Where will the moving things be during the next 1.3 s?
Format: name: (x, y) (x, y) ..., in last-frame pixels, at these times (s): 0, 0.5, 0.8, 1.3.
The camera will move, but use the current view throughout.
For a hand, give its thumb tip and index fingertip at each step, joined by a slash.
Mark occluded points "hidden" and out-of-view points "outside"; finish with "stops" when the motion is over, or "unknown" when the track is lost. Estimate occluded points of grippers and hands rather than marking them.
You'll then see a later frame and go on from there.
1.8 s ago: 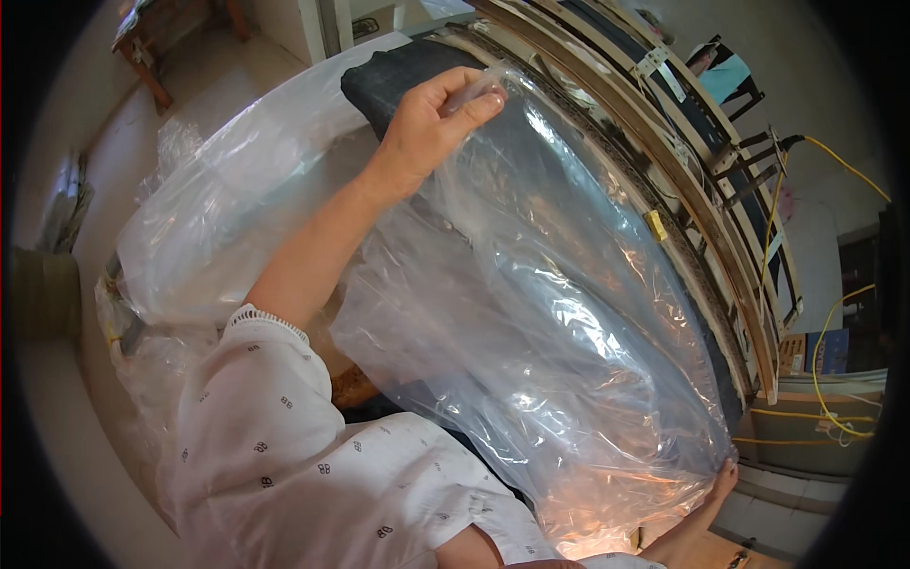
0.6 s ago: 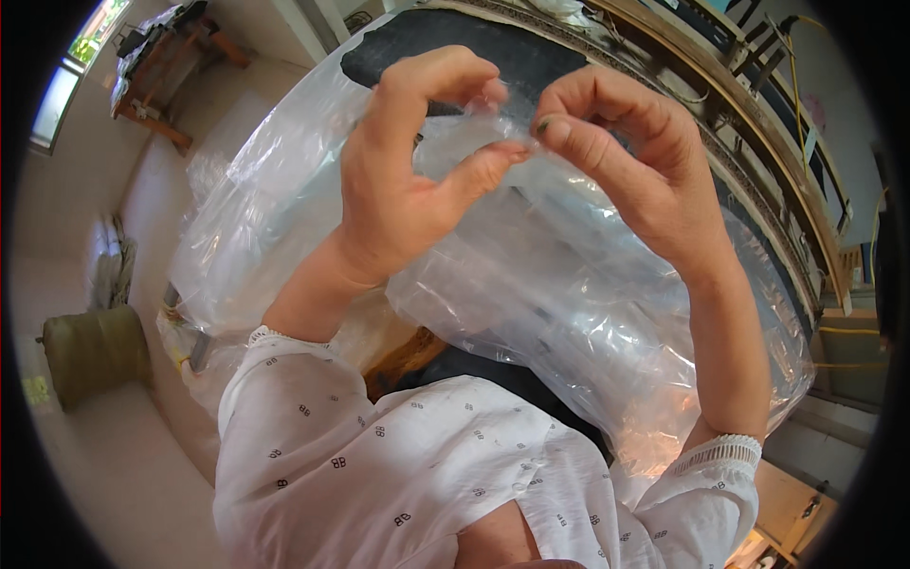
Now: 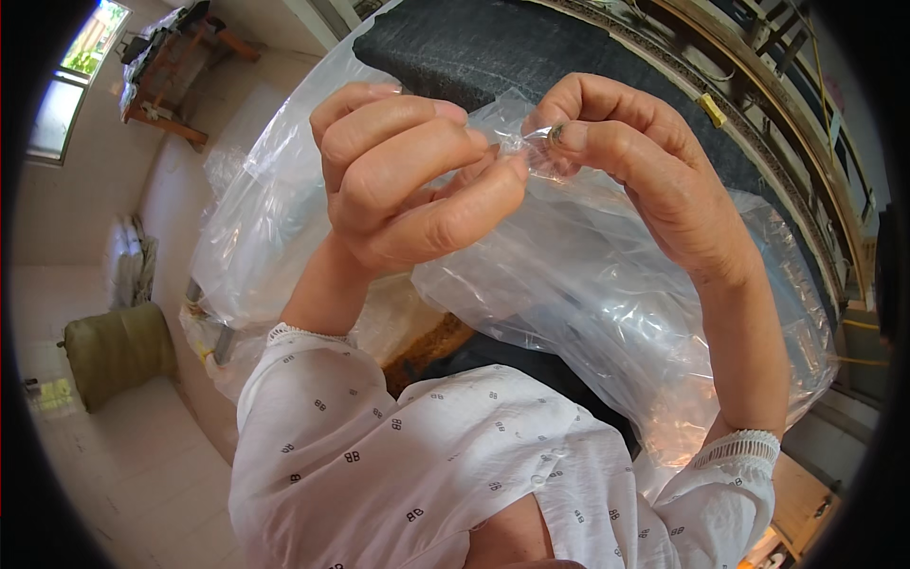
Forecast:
large clear plastic bag: (611, 292) (664, 265) (665, 300) (673, 336)
left hand: (507, 155)/(518, 181) (356, 7)/(357, 7) outside (741, 268)/(742, 248)
right hand: (574, 140)/(561, 152) (765, 315)/(780, 314) (779, 386)/(787, 374) (784, 370)/(793, 368)

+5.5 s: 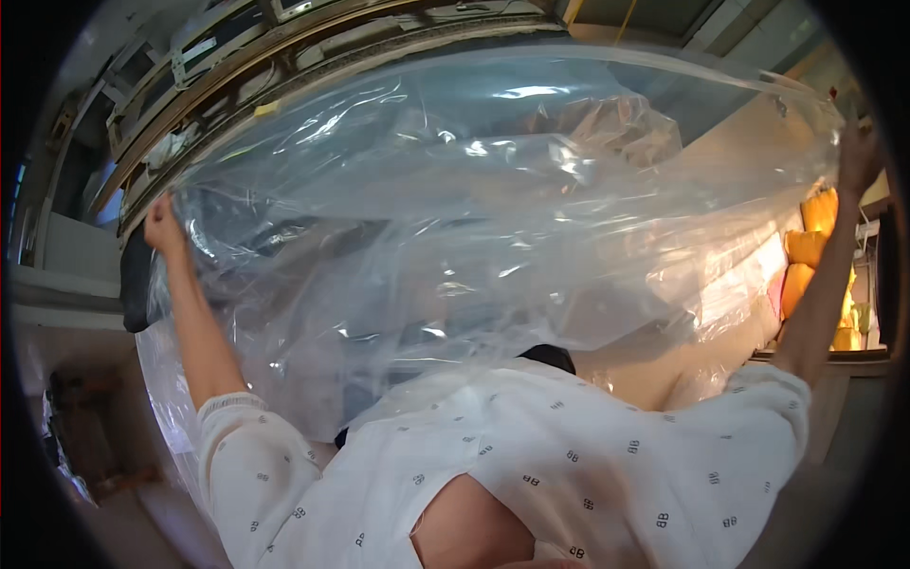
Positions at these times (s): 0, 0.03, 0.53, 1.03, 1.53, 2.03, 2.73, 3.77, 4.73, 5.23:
large clear plastic bag: (469, 228) (467, 215) (415, 226) (406, 207) (358, 199) (365, 202) (366, 185) (398, 207) (459, 166) (383, 213)
long wooden heat-sealer press bar: (270, 50) (270, 50) (270, 50) (270, 50) (270, 50) (270, 50) (314, 49) (291, 30) stops
left hand: (205, 157)/(203, 160) (172, 184)/(170, 188) (125, 271)/(123, 277) (109, 300)/(106, 299) (94, 339)/(94, 330) (119, 224)/(121, 226) (108, 232)/(115, 230) (350, 78)/(333, 41) (145, 257)/(147, 259) (153, 217)/(151, 222)

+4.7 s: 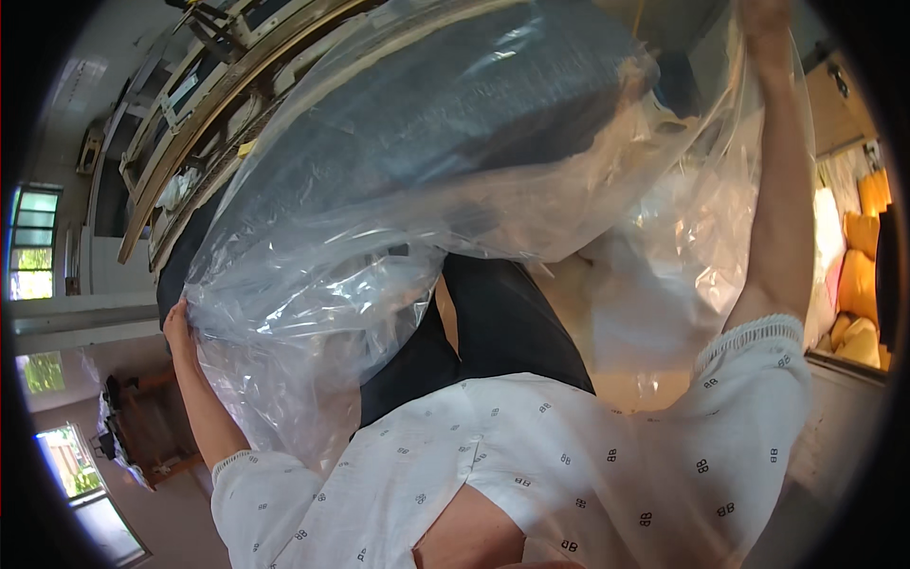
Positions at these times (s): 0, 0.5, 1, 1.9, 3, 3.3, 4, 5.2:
large clear plastic bag: (441, 192) (381, 243) (366, 257) (392, 260) (404, 252) (390, 243) (360, 285) (352, 232)
left hand: (181, 303)/(184, 303) (179, 268)/(180, 271) (167, 258)/(172, 264) (186, 264)/(187, 266) (179, 310)/(180, 311) (172, 313)/(174, 309) (162, 428)/(160, 421) (162, 247)/(163, 247)
right hand: outside (629, 20)/(635, 13) (416, 271)/(417, 255) (750, 97)/(713, 74) (616, 112)/(613, 105) (594, 65)/(594, 61) (482, 43)/(492, 41) outside

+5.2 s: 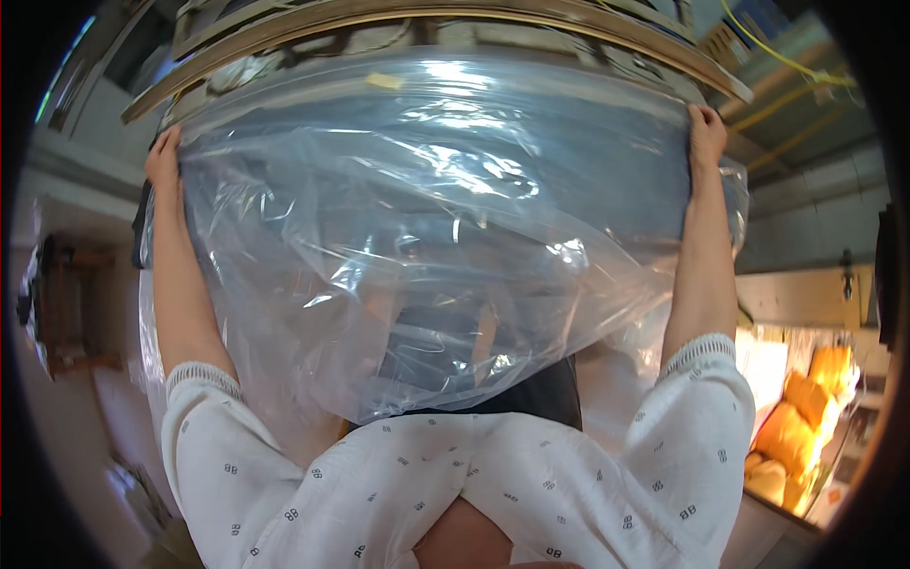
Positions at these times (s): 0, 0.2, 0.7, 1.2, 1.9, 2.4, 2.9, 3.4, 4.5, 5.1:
large clear plastic bag: (427, 235) (420, 234) (420, 234) (421, 226) (425, 304) (553, 333) (588, 304) (508, 302) (536, 245) (515, 251)
long wooden heat-sealer press bar: (419, 7) (419, 7) (406, 46) outside stops
left hand: (170, 132)/(170, 133) (166, 135)/(165, 137) (143, 153)/(150, 152) (137, 164)/(139, 160) (93, 386)/(88, 380) (638, 192)/(665, 182) (647, 171)/(655, 162) (141, 171)/(141, 154) (121, 252)/(117, 262) (120, 229)/(117, 233)
right hand: (691, 103)/(691, 104) (684, 95)/(689, 101) (705, 99)/(707, 112) (711, 101)/(709, 110) (603, 225)/(601, 195) (638, 265)/(647, 208) (706, 209)/(708, 193) (677, 289)/(675, 284) (727, 213)/(732, 199) (728, 222)/(735, 208)

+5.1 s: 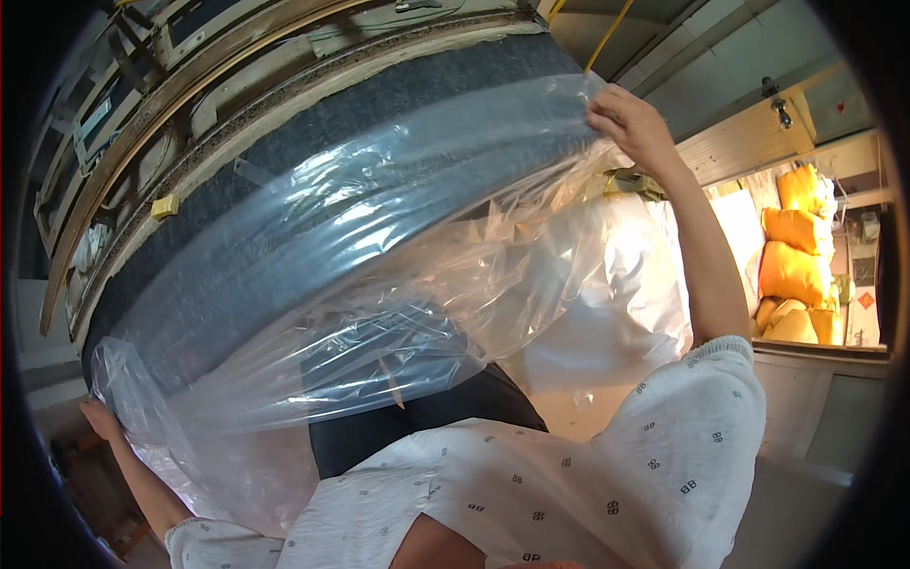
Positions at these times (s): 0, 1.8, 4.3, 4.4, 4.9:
large clear plastic bag: (370, 270) (298, 312) (269, 342) (249, 346) (247, 347)
left hand: (88, 398)/(88, 402) (95, 330)/(97, 332) (92, 385)/(96, 383) (78, 395)/(84, 393) (87, 404)/(93, 405)
right hand: (595, 121)/(598, 101) (581, 53)/(594, 49) (728, 198)/(721, 178) (575, 184)/(562, 161) (492, 146)/(488, 125)

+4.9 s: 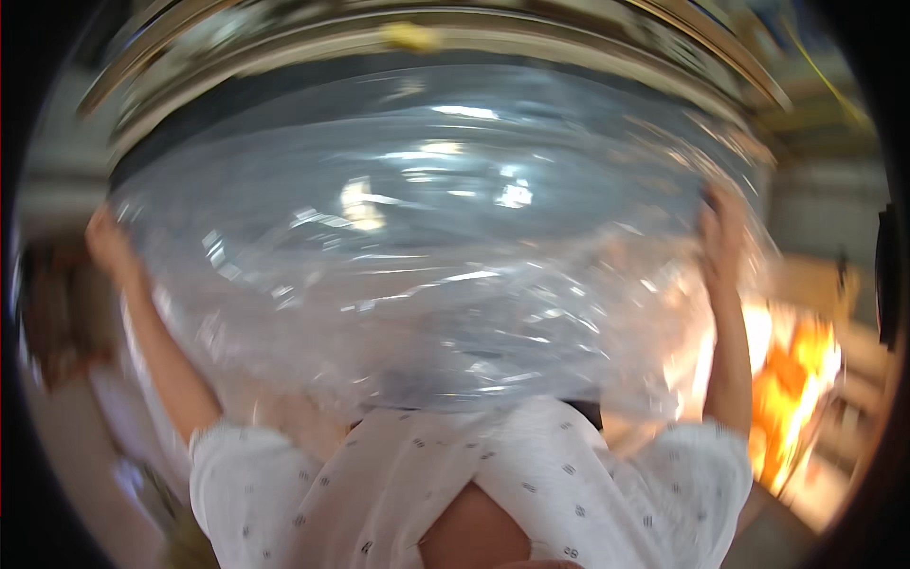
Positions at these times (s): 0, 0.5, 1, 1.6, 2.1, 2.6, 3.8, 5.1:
large clear plastic bag: (448, 249) (539, 265) (522, 228) (555, 240) (537, 246) (516, 273) (433, 262) (412, 198)
left hand: (109, 206)/(115, 210) (115, 178)/(117, 175) (94, 215)/(94, 218) (101, 219)/(101, 224) (77, 290)/(81, 289) (95, 332)/(95, 326) (67, 212)/(67, 201) (115, 148)/(119, 140)
right hand: (710, 213)/(713, 196) (761, 222)/(763, 214) (719, 196)/(731, 182) (778, 245)/(771, 240) (762, 190)/(763, 193) (751, 185)/(754, 174) (801, 122)/(805, 118) (772, 122)/(771, 132)

